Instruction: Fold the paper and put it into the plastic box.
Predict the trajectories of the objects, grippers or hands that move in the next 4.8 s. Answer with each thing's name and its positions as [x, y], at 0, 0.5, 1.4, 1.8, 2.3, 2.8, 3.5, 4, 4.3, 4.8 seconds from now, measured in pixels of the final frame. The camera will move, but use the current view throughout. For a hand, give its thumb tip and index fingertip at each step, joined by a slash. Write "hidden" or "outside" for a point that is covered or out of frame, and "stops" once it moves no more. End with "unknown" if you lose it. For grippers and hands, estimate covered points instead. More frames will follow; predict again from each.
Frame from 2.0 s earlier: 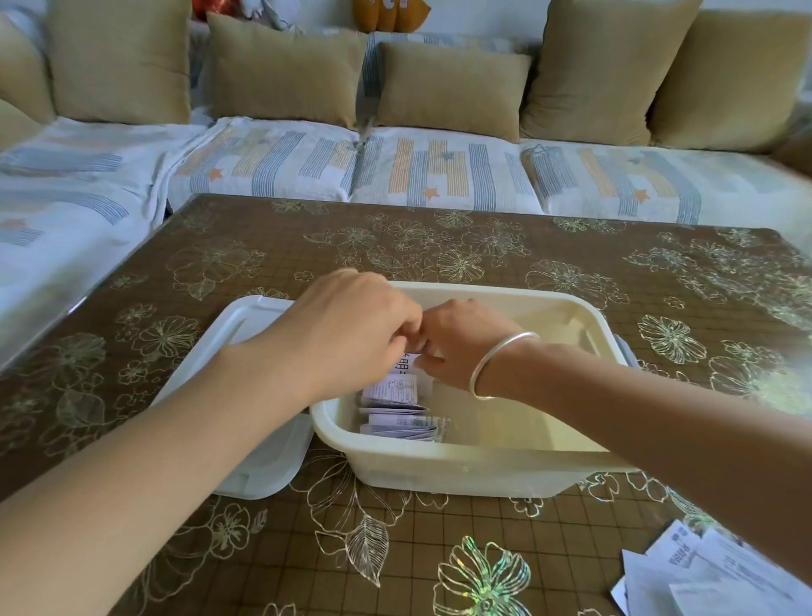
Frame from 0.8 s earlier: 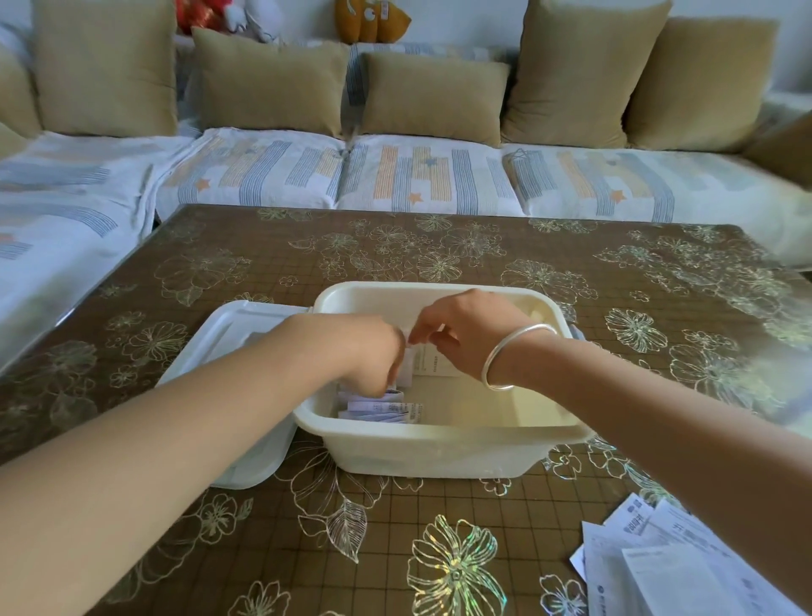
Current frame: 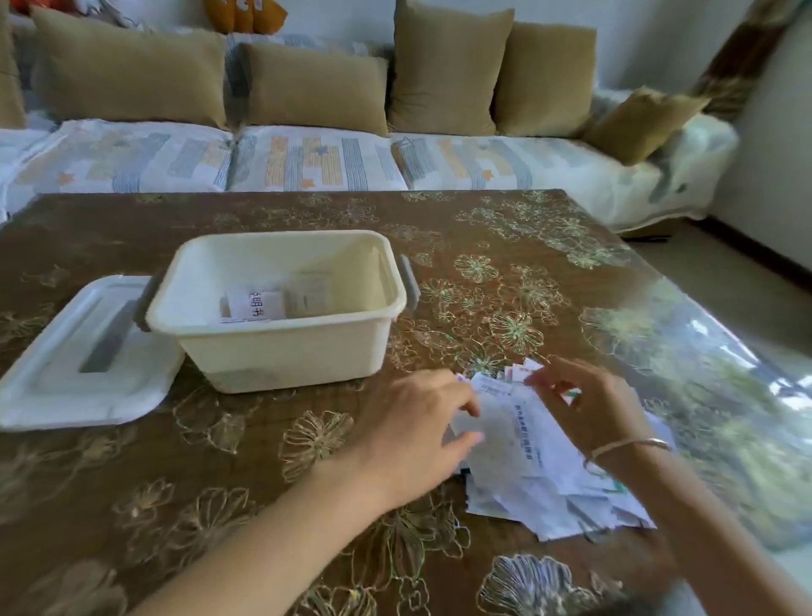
narrow white paper leaflet: [495, 434] [473, 448] [387, 449] [314, 267] [269, 311] [260, 324] hidden hidden hidden hidden
white leaflet with black edge marks: [439, 420] [439, 420] [439, 420] [439, 420] [439, 420] [439, 420] [439, 420] [446, 430] [436, 429] [335, 457]
left hand: [485, 423]/[485, 401] [495, 514]/[465, 463] [374, 460]/[375, 444] [219, 247]/[236, 249] [216, 252]/[230, 255] [215, 255]/[229, 255] [336, 296]/[344, 297] [445, 490]/[462, 462] [422, 482]/[427, 441] [313, 497]/[321, 475]
right hand: [541, 391]/[528, 388] [468, 490]/[476, 427] [389, 453]/[382, 448] [318, 256]/[318, 253] [265, 281]/[258, 277] [255, 297]/[251, 299] [425, 302]/[417, 294] [459, 443]/[453, 379] [453, 406]/[459, 391] [368, 476]/[369, 472]

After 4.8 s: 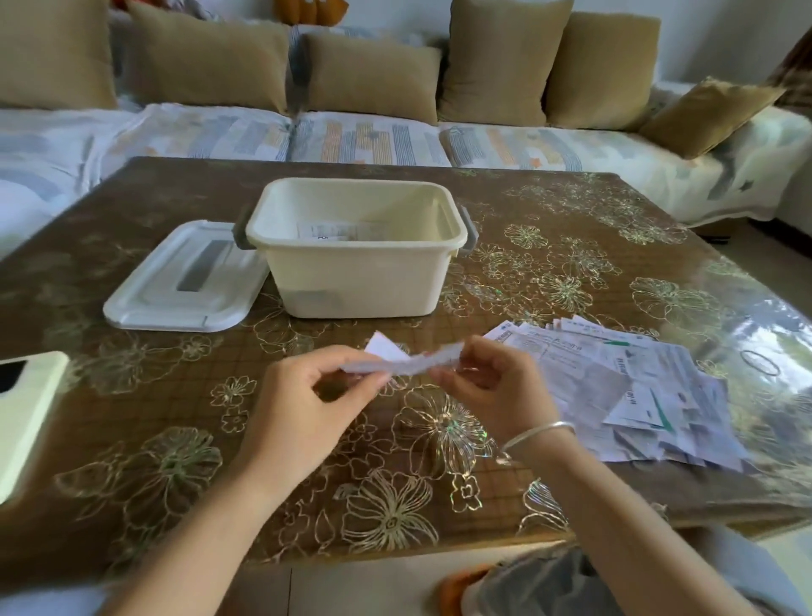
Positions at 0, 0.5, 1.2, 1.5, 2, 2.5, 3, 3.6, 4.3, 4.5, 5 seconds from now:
white leaflet with black edge marks: [401, 361] [389, 407] [383, 412] [384, 411] [387, 429] [375, 435] [367, 429] [362, 205] [316, 252] [309, 255] hidden
left hand: [386, 380]/[393, 363] [371, 414]/[348, 406] [366, 425]/[365, 411] [366, 424]/[367, 415] [366, 444]/[353, 440] [354, 439]/[347, 405] [351, 423]/[351, 429] [292, 159]/[302, 165] [279, 187]/[302, 189] [279, 188]/[301, 189] [287, 144]/[313, 148]
right hand: [429, 379]/[433, 371] [400, 421]/[410, 412] [397, 432]/[402, 424] [408, 403]/[395, 404] [389, 436]/[389, 403] [367, 434]/[370, 400] [369, 437]/[371, 428] [370, 181]/[370, 181] [325, 214]/[324, 223] [306, 235]/[311, 240] [363, 185]/[351, 183]

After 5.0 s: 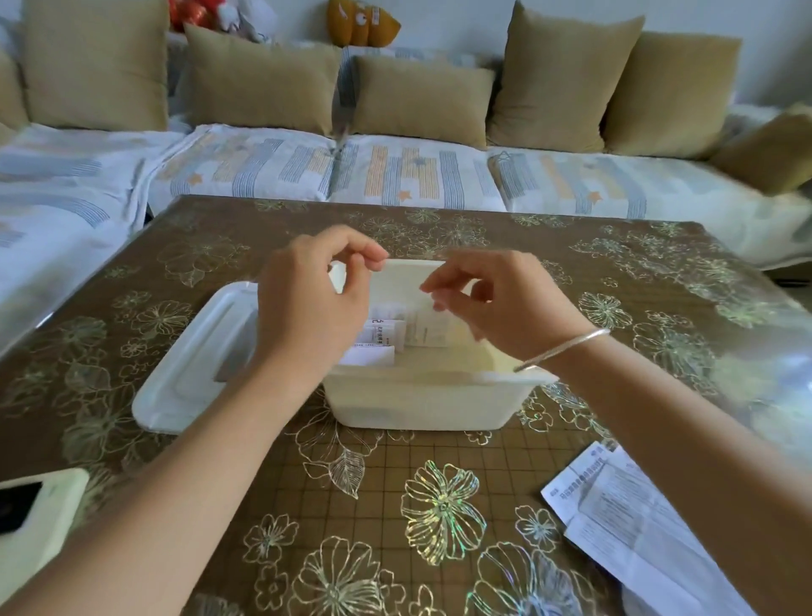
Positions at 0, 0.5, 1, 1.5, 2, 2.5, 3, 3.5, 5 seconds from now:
white leaflet with bold Chinese title: [634, 533] [634, 533] [619, 531] [567, 510] [450, 556] [452, 548] [454, 550] [449, 551] [453, 518]
left hand: [353, 251]/[383, 253] [606, 551]/[636, 531] outside/[640, 611] [550, 587]/[554, 518] outside/[419, 593] [418, 587]/[400, 581] [408, 585]/[439, 558] outside/[443, 568] [443, 551]/[432, 532]
right hand: [439, 293]/[424, 291] [675, 530]/[675, 494] [630, 550]/[657, 476] [601, 504]/[615, 462] outside [485, 573]/[501, 503] [487, 582]/[469, 542] [464, 610]/[463, 587] [449, 550]/[479, 507]

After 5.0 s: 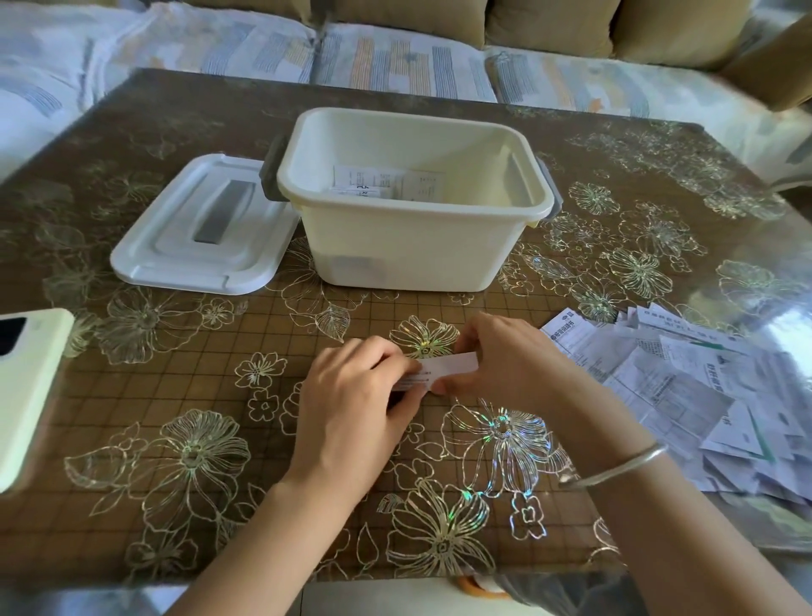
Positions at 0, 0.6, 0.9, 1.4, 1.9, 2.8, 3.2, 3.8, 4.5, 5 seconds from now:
white leaflet with bold Chinese title: [434, 371] [406, 368] [404, 375] [413, 372] [405, 305] [340, 199] [337, 197] hidden hidden hidden
creased leaflet with long Chinese title: [587, 347] [587, 347] [587, 347] [587, 347] [587, 347] [587, 347] [587, 347] [587, 347] [596, 394] [488, 339]
left hand: [423, 381]/[414, 368] [437, 385]/[408, 319] [405, 394]/[398, 365] [401, 365]/[386, 379] [403, 303]/[396, 301] [308, 131]/[328, 130] [298, 123]/[322, 124] [479, 233]/[497, 231] [564, 428]/[587, 411] [458, 343]/[462, 340]
right hand: [429, 382]/[458, 352] [438, 383]/[417, 372] [453, 403]/[410, 384] [412, 399]/[407, 384] [425, 309]/[422, 315] [357, 177]/[350, 183] [355, 192]/[349, 201] [585, 234]/[577, 224] [604, 353]/[647, 369] [534, 324]/[541, 347]

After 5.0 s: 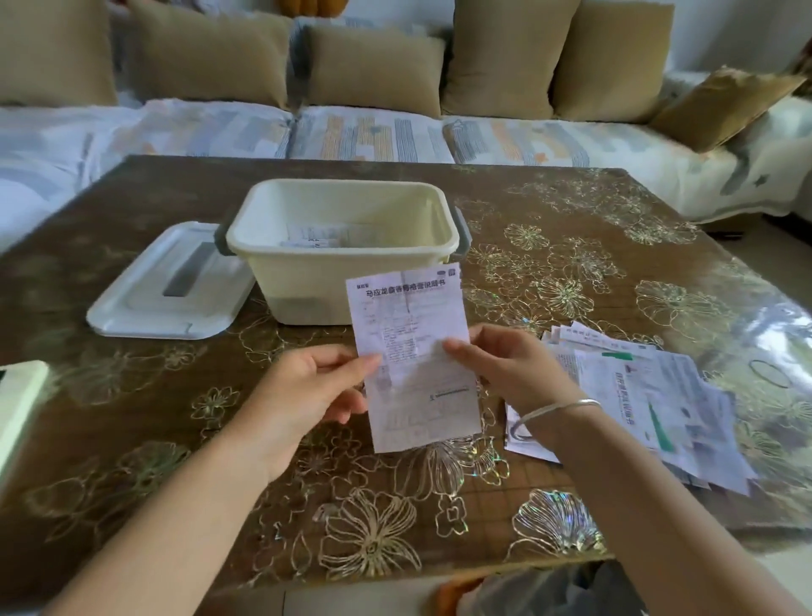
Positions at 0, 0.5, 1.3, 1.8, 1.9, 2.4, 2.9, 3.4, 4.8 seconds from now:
creased leaflet with long Chinese title: [414, 358] [369, 422] [371, 422] [372, 423] [370, 419] [364, 449] [375, 447] [360, 445] [336, 454]
left hand: [380, 361]/[386, 359] [347, 440]/[339, 441] [344, 452]/[351, 395] [344, 445]/[370, 425] [364, 448]/[370, 430] [351, 454]/[344, 426] [343, 459]/[342, 443] [349, 461]/[351, 445] [344, 459]/[342, 410]
right hand: [444, 340]/[454, 360] [405, 442]/[428, 442] [395, 439]/[423, 404] [397, 443]/[399, 432] [397, 431]/[398, 428] [395, 444]/[390, 428] [380, 447]/[374, 402] [354, 465]/[389, 423] [328, 466]/[332, 419]

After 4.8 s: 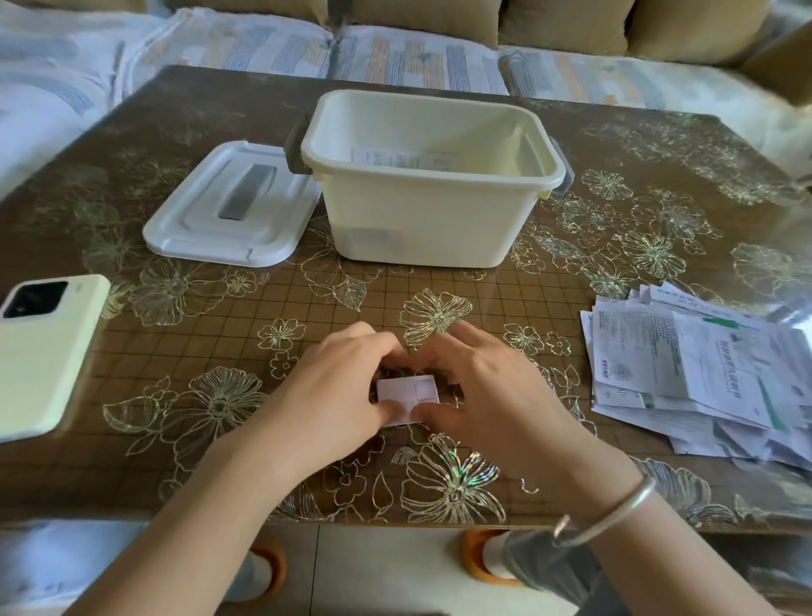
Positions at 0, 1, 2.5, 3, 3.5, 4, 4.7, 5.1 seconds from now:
creased leaflet with long Chinese title: [409, 398] [411, 134] hidden hidden hidden hidden hidden hidden
white leaflet with logo and round seal: [634, 351] [634, 351] [634, 351] [646, 356] [492, 381] [499, 374] [466, 374] [474, 384]
left hand: [421, 404]/[417, 353] [334, 108]/[346, 112] [344, 102]/[362, 101] [526, 335]/[547, 330] [479, 394]/[467, 374] [492, 413]/[474, 373] [435, 422]/[452, 368] [450, 396]/[433, 397]
right hand: [405, 409]/[408, 362] [421, 124]/[420, 122] [450, 108]/[443, 110] [620, 364]/[622, 354] [528, 341]/[540, 314] [522, 354]/[543, 351] [499, 428]/[503, 411] [498, 403]/[524, 406]

